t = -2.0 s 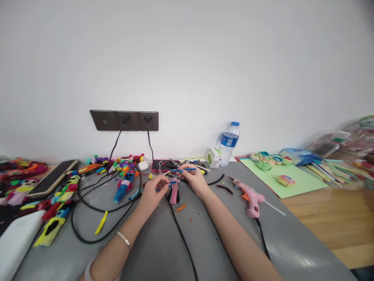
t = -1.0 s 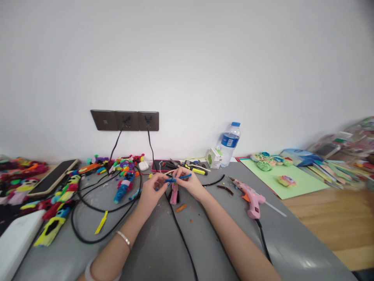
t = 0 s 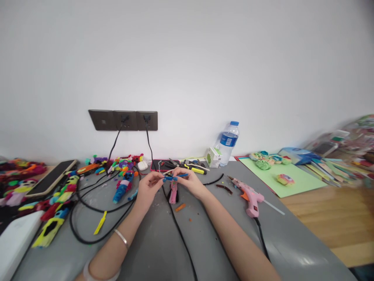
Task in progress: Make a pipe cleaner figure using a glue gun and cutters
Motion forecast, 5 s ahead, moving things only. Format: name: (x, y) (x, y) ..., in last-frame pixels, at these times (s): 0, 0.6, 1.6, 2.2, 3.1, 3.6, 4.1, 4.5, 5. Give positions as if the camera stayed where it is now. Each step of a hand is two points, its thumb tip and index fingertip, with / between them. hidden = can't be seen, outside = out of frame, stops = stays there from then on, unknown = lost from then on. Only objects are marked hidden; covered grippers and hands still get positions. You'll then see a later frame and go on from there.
long blue pipe cleaner: (177, 176) (178, 179) (178, 178) (177, 180) (184, 167) (180, 172) (175, 179) (179, 172) (196, 160)
short blue pipe cleaner: (168, 180) (169, 182) (172, 179) (171, 183) (183, 211) (181, 214) stops
left hand: (165, 180)/(163, 179) (167, 181)/(165, 180) (170, 184)/(168, 179) (170, 181)/(169, 183) (181, 212)/(181, 212) (181, 205)/(182, 207) (171, 185)/(167, 187) (162, 176)/(163, 185) (146, 170)/(148, 175)
right hand: (173, 178)/(174, 179) (174, 182)/(174, 183) (180, 180)/(181, 180) (176, 184)/(176, 184) (185, 169)/(186, 169) (181, 173)/(182, 173) (172, 182)/(173, 181) (177, 173)/(178, 172) (194, 160)/(196, 161)

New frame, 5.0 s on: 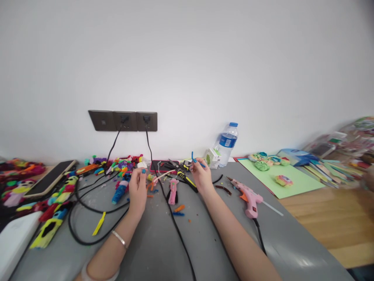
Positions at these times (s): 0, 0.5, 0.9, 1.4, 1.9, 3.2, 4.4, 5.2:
long blue pipe cleaner: (195, 161) (181, 169) (173, 179) (170, 179) stops
left hand: (145, 170)/(148, 175) (148, 174)/(154, 178) (163, 179)/(165, 181) (164, 180)/(164, 183) (171, 187)/(169, 191) (166, 188)/(167, 192) (169, 184)/(167, 186) (166, 185)/(167, 187)
right hand: (194, 161)/(195, 161) (179, 170)/(182, 169) (171, 179)/(173, 178) (171, 182)/(172, 179) (175, 179)/(175, 178) (174, 179)/(176, 177) (173, 179)/(174, 177) (247, 201)/(253, 216)

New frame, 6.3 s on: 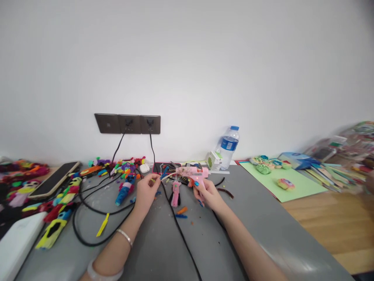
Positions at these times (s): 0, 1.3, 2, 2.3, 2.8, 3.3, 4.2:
pink hot glue gun: (194, 175) (192, 179) (192, 178) (194, 177) (203, 170) (254, 172) (258, 204)
right hand: (194, 182)/(189, 187) (188, 186)/(191, 196) (189, 186)/(196, 199) (191, 184)/(190, 190) (202, 176)/(196, 181) (253, 169)/(248, 184) (243, 177)/(241, 184)

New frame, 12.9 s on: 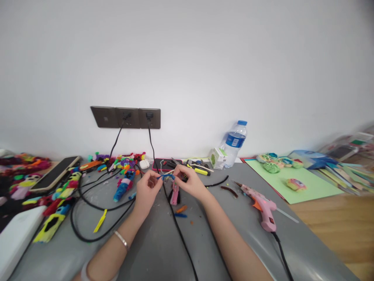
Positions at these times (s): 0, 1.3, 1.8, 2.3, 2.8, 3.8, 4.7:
right hand: (176, 178)/(176, 180) (175, 178)/(176, 180) (176, 178)/(176, 180) (176, 178)/(176, 180) (176, 179)/(176, 180) (177, 174)/(175, 175) (174, 174)/(170, 172)

